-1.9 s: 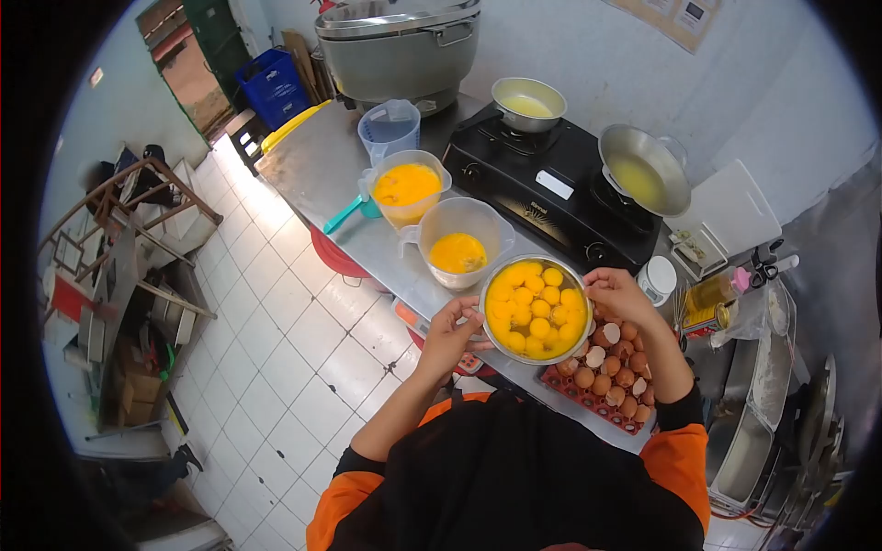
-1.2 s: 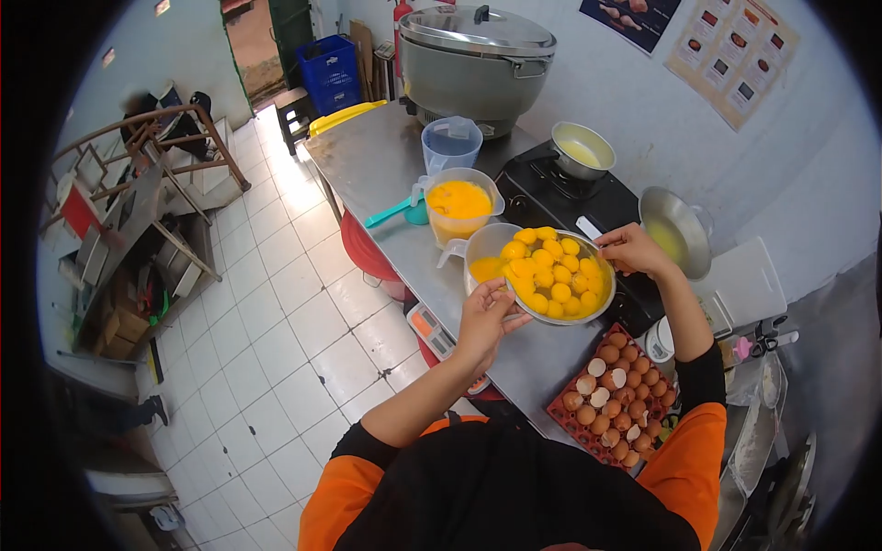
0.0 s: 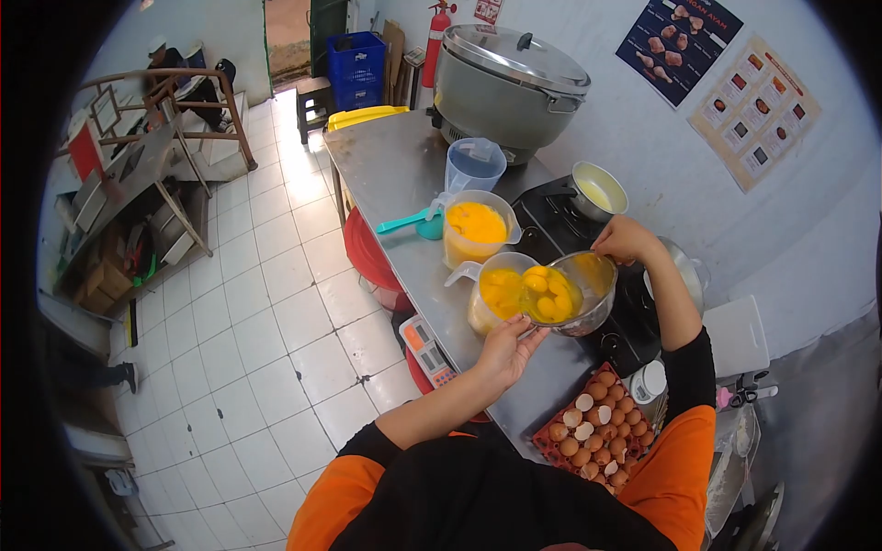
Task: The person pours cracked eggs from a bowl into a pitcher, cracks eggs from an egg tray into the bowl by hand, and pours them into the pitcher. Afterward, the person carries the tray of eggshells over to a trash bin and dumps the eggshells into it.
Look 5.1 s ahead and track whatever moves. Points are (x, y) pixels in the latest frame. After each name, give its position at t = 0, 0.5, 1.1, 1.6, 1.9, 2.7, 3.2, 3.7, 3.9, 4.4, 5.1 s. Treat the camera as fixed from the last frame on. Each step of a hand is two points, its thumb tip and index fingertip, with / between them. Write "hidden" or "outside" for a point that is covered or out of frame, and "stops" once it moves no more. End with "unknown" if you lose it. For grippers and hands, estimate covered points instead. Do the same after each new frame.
stainless steel bowl: (569, 293) (564, 279) (579, 269) (597, 323) (561, 376) (540, 386) stops
brown egg: hidden hidden hidden hidden hidden hidden hidden (594, 417) (602, 415) (569, 404) (579, 403)
brown egg: hidden hidden hidden hidden hidden (625, 431) (634, 423) (571, 400) (556, 397) (557, 390) (566, 390)
left hand: (527, 317)/(529, 309) (524, 319)/(526, 310) (548, 310)/(554, 300) (562, 330)/(560, 306) (534, 387)/(534, 354) (521, 385)/(525, 354) (571, 428)/(593, 394) (570, 417)/(583, 390) (556, 413)/(565, 386) (552, 403)/(563, 380) (553, 395)/(568, 381)
right hand: (599, 253)/(599, 252) (576, 220)/(578, 209) (579, 205)/(579, 199) (626, 339)/(626, 319) (596, 385)/(602, 369) (623, 432)/(635, 427) (635, 427)/(639, 420) (603, 404)/(604, 393) (587, 410)/(611, 398) (558, 400)/(564, 382) (568, 403)/(573, 379)

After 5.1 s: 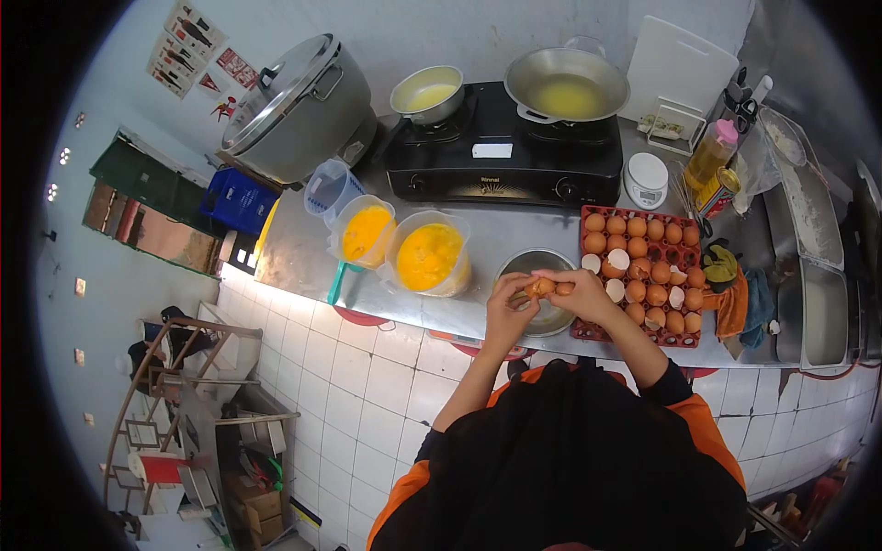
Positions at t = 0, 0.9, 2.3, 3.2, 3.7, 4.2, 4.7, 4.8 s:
brown egg: (564, 288) (627, 276) (606, 286) (559, 273) (561, 284) (563, 280) hidden hidden
brown egg: (542, 287) (612, 258) hidden hidden hidden hidden hidden hidden
brown egg: hidden hidden (578, 284) (529, 290) (536, 281) (535, 279) (536, 262) (538, 257)
left hand: (536, 300)/(536, 278) (552, 296)/(544, 269) (569, 311)/(562, 269) (541, 302)/(525, 273) (534, 292)/(532, 269) (529, 294)/(531, 271) (509, 288)/(528, 276) (516, 287)/(531, 267)
right hand: (552, 298)/(537, 273) (606, 269)/(617, 239) (586, 270)/(581, 273) (542, 278)/(542, 253) (542, 289)/(535, 263) (546, 287)/(533, 260) (558, 280)/(534, 266) (552, 287)/(538, 260)

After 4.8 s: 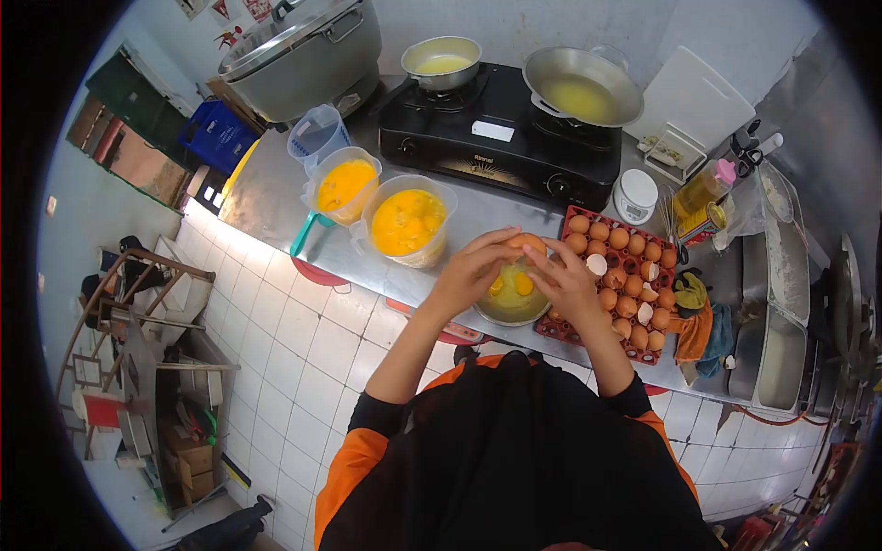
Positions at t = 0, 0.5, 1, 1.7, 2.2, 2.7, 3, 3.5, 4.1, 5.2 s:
brown egg: hidden hidden hidden (565, 297) (543, 265) (532, 271) (546, 262) (540, 276) (536, 275) hidden
brown egg: (526, 244) (644, 256) hidden hidden hidden hidden hidden hidden hidden hidden
brown egg: hidden hidden (597, 249) (531, 284) (510, 274) (510, 275) (504, 271) (512, 268) (510, 264) (634, 258)
left hand: (498, 269)/(519, 253) (501, 269)/(501, 230) (488, 273)/(492, 246) (529, 304)/(532, 262) (518, 294)/(511, 255) (518, 294)/(514, 258) (514, 292)/(508, 255) (511, 287)/(504, 257) (506, 280)/(504, 252) (501, 278)/(498, 247)
right hand: (532, 278)/(526, 248) (640, 259)/(661, 240) (593, 248)/(613, 247) (539, 276)/(539, 291) (530, 267)/(537, 228) (525, 280)/(531, 238) (558, 252)/(545, 228) (518, 281)/(512, 254) (518, 278)/(512, 251) (620, 254)/(644, 243)

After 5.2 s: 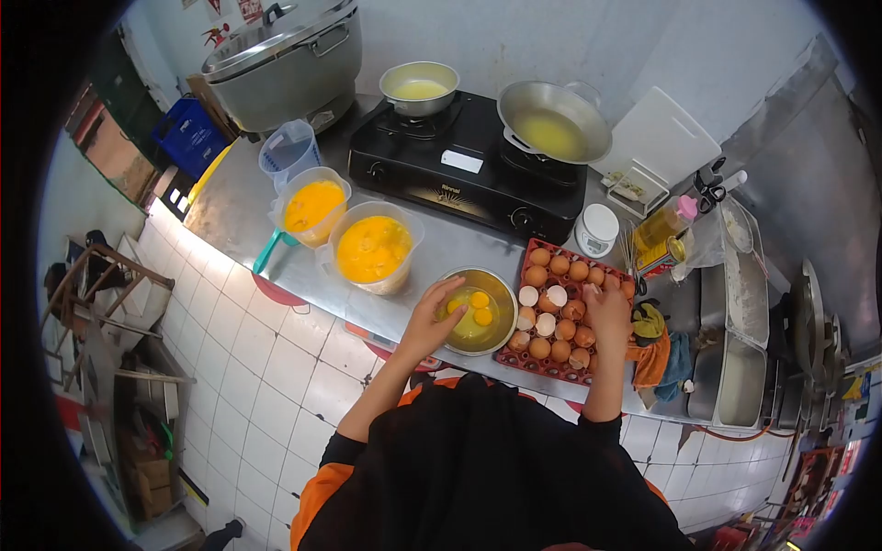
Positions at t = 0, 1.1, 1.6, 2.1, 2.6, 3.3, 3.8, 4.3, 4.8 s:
brown egg: hidden hidden (516, 327) (516, 324) (508, 310) (500, 312) (503, 317) hidden hidden
brown egg: (536, 275) (538, 275) (491, 309) (468, 312) (472, 313) (469, 306) (481, 296) (612, 288) hidden
left hand: (465, 309)/(463, 278) (470, 316)/(471, 290) (490, 330)/(488, 294) (481, 328)/(465, 300) (481, 330)/(471, 297) (465, 319)/(469, 295) (475, 309)/(479, 280) (468, 314)/(467, 282) (460, 311)/(463, 289)
right hand: (581, 287)/(604, 277) (532, 275)/(553, 268) (499, 306)/(497, 300) (503, 321)/(506, 303) (489, 308)/(489, 280) (483, 318)/(476, 289) (482, 317)/(489, 281) (602, 287)/(608, 262) (626, 287)/(633, 284)

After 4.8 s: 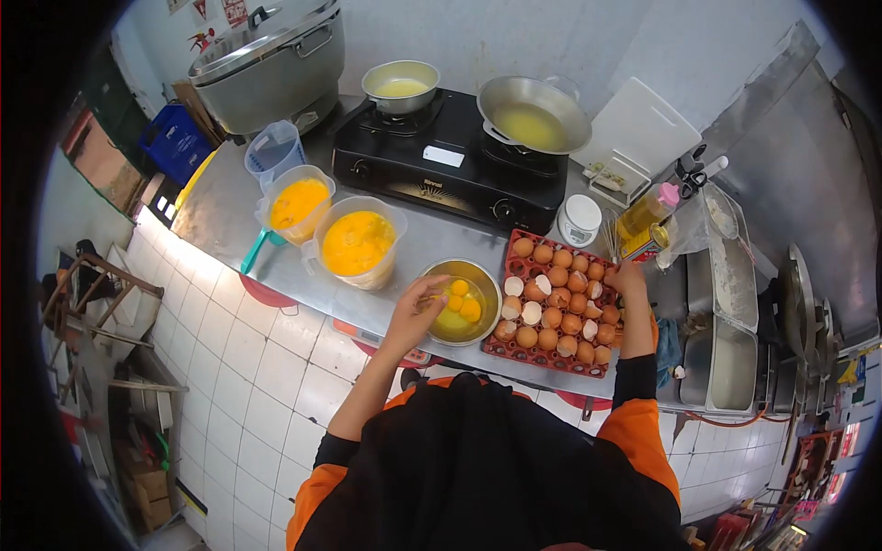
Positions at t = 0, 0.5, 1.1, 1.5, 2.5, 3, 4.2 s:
brown egg: hidden hidden (496, 321) (501, 300) hidden hidden hidden
brown egg: (612, 277) (613, 278) (470, 305) (460, 305) (440, 284) (422, 285) (522, 269)
left hand: (444, 300)/(446, 278) (449, 306)/(451, 287) (476, 325)/(473, 286) (469, 323)/(465, 290) (438, 299)/(445, 274) (426, 303)/(426, 270) (539, 289)/(533, 261)
right hand: (611, 274)/(618, 272) (612, 288)/(611, 271) (477, 310)/(471, 297) (491, 304)/(493, 278) (482, 321)/(478, 316) (465, 321)/(463, 318) (573, 301)/(579, 297)

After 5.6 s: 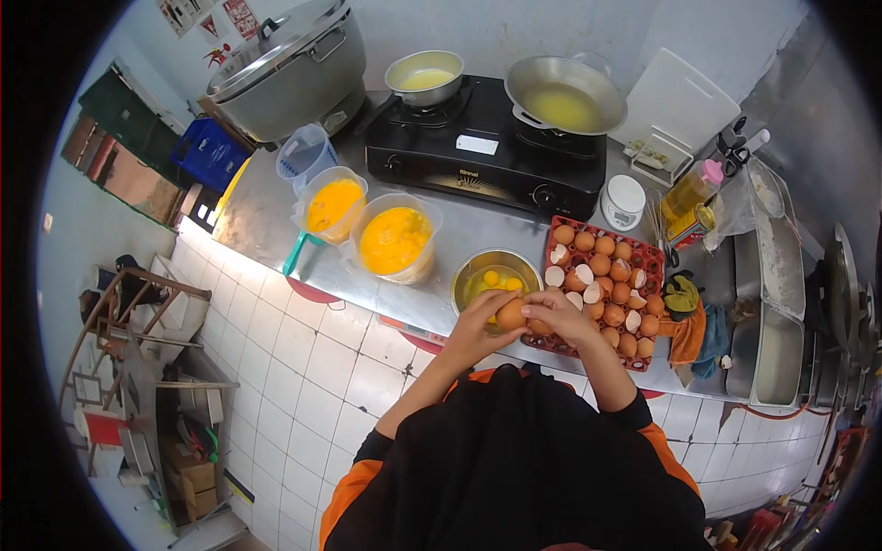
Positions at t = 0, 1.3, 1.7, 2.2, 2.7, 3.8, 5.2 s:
brown egg: (539, 325) (524, 303) (544, 307) (571, 311) hidden hidden (538, 282)
brown egg: (513, 314) (501, 295) (494, 279) (560, 292) (631, 290) hidden hidden
brown egg: hidden hidden hidden hidden hidden (623, 249) (495, 294)
left hand: (522, 333)/(518, 291) (495, 308)/(496, 282) (472, 294)/(485, 271) (529, 313)/(530, 278) (488, 293)/(490, 269) (496, 294)/(494, 297) (505, 310)/(496, 284)
right hand: (521, 306)/(514, 313) (500, 306)/(497, 275) (518, 300)/(504, 271) (549, 305)/(563, 273) (629, 286)/(648, 269) (618, 246)/(632, 257) (517, 281)/(523, 263)

